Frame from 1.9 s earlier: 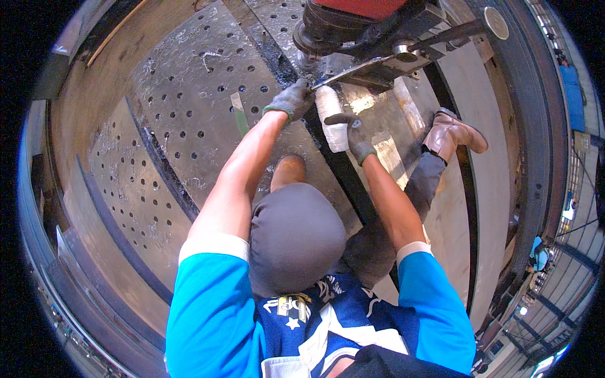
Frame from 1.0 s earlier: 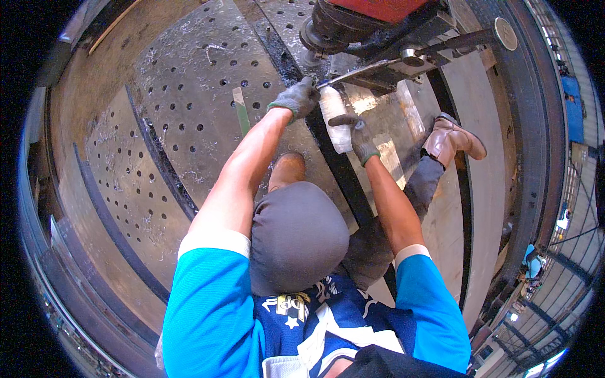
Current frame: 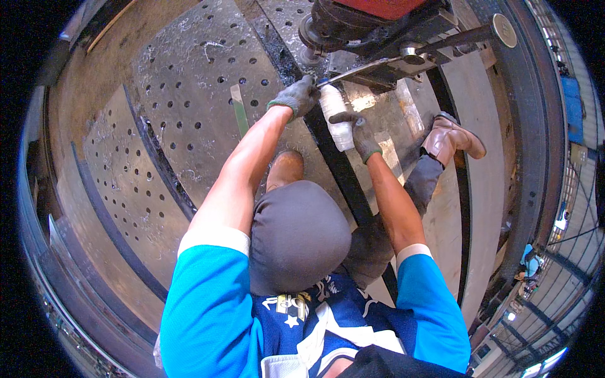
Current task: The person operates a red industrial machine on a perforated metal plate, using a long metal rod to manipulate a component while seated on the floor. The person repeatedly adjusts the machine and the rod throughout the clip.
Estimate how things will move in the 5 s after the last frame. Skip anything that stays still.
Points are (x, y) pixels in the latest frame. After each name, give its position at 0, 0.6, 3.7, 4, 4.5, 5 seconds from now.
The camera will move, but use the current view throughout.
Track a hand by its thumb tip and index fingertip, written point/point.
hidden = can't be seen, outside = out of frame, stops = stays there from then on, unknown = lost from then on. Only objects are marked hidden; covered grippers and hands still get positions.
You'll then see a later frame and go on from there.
plastic bottle of white coolant: (336, 117) (339, 117) (392, 161) stops
flat green metal strip: (239, 109) (239, 109) (239, 109) (237, 118) (237, 110) (280, 68)
metal feed lever rod: (410, 53) (410, 54) hidden (324, 86) (280, 56) (267, 42)
left hand: (317, 94)/(310, 86) (320, 95)/(310, 87) (340, 111)/(333, 97) (246, 152)/(232, 140) (246, 140)/(233, 139) (288, 87)/(285, 90)
right hand: (348, 119)/(333, 121) (346, 121)/(336, 122) (475, 110)/(481, 102) (452, 103)/(457, 95) (415, 92)/(411, 92) (396, 89)/(397, 92)

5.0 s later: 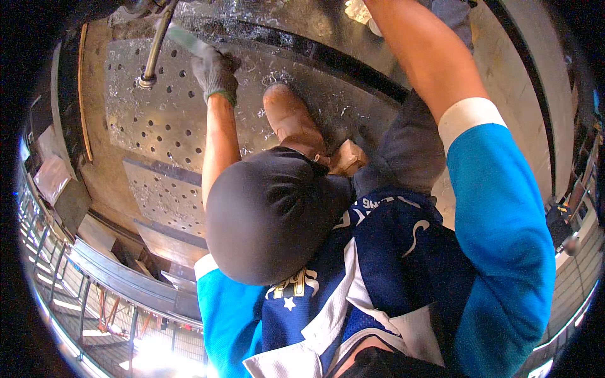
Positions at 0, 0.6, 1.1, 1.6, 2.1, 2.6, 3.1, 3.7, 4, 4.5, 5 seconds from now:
flat green metal strip: (189, 42) (212, 27) (209, 23) (198, 18) (180, 30) (220, 52) (216, 62) (211, 24) (209, 6) (216, 10) (211, 16)
metal feed lever rod: (159, 40) (158, 41) (158, 43) (157, 40) (158, 44) (166, 47) (183, 46) outside outside outside outside
left hand: (214, 44)/(216, 47) (231, 40)/(231, 45) (232, 37)/(233, 39) (214, 40)/(211, 40) (190, 43)/(189, 46) (213, 93)/(210, 90) (233, 81)/(218, 68) (218, 29)/(212, 25) (208, 22)/(207, 16) (213, 32)/(212, 26) (203, 44)/(203, 33)

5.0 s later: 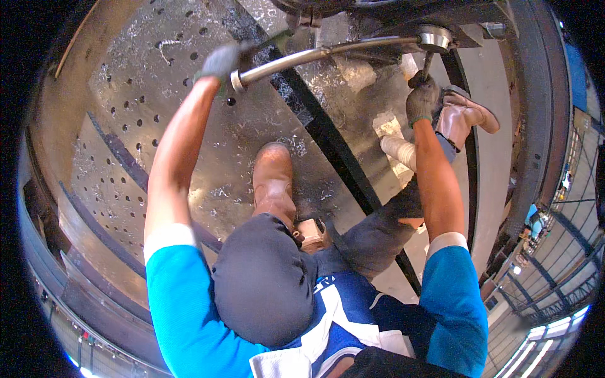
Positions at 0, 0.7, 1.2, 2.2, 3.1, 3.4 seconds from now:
flat green metal strip: (269, 42) (209, 58) (207, 102) stops
metal feed lever rod: (432, 39) (404, 28) (405, 25) (420, 12) (375, 50) hidden
red magnetic drill machine: (369, 19) (369, 19) (369, 19) (385, 17) (427, 77) (438, 112)
left hand: (243, 60)/(249, 49) (207, 89)/(201, 81) unknown
right hand: (418, 80)/(413, 79) (435, 78)/(431, 74) (486, 86)/(481, 74) (491, 80)/(489, 71) (509, 106)/(507, 95) (533, 119)/(540, 103)

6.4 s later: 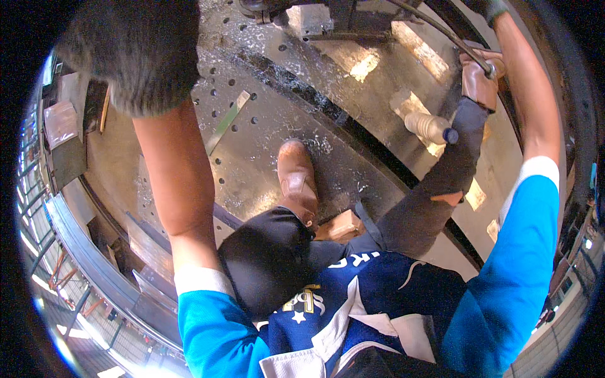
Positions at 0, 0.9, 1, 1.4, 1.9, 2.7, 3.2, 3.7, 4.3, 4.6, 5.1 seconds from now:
plastic bottle of white coolant: (429, 128) (429, 128) (429, 128) (425, 128) (427, 110) hidden (313, 82) (318, 99) (313, 109) (313, 108) (310, 102)
metal feed lever rod: (440, 28) outside outside outside outside outside outside outside outside outside outside
right hand: outside (495, 19)/(488, 2) (515, 94)/(513, 70) (436, 124)/(431, 119) (452, 176)/(455, 95) unknown

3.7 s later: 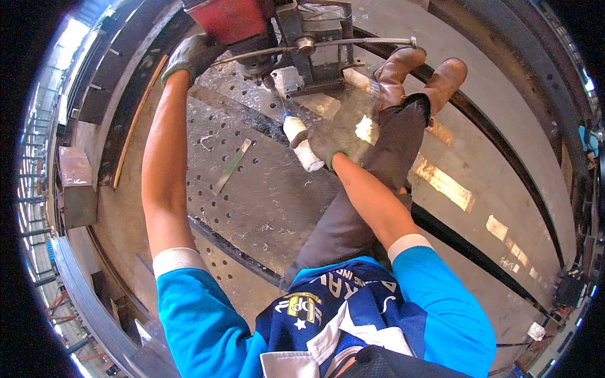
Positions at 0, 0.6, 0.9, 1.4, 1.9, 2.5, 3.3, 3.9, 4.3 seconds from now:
left hand: (223, 43)/(212, 42) (223, 44)/(209, 48) (223, 44)/(207, 48) (215, 43)/(195, 37) (220, 43)/(204, 40) (225, 42)/(210, 37) (226, 40)/(212, 33) (244, 14)/outside (229, 27)/(217, 14)
right hand: (308, 136)/(303, 143) (299, 145)/(289, 151) (301, 141)/(292, 151) (304, 140)/(296, 148) (300, 140)/(287, 150) (303, 137)/(300, 142) (303, 139)/(298, 144) (297, 140)/(286, 148) (299, 139)/(289, 148)

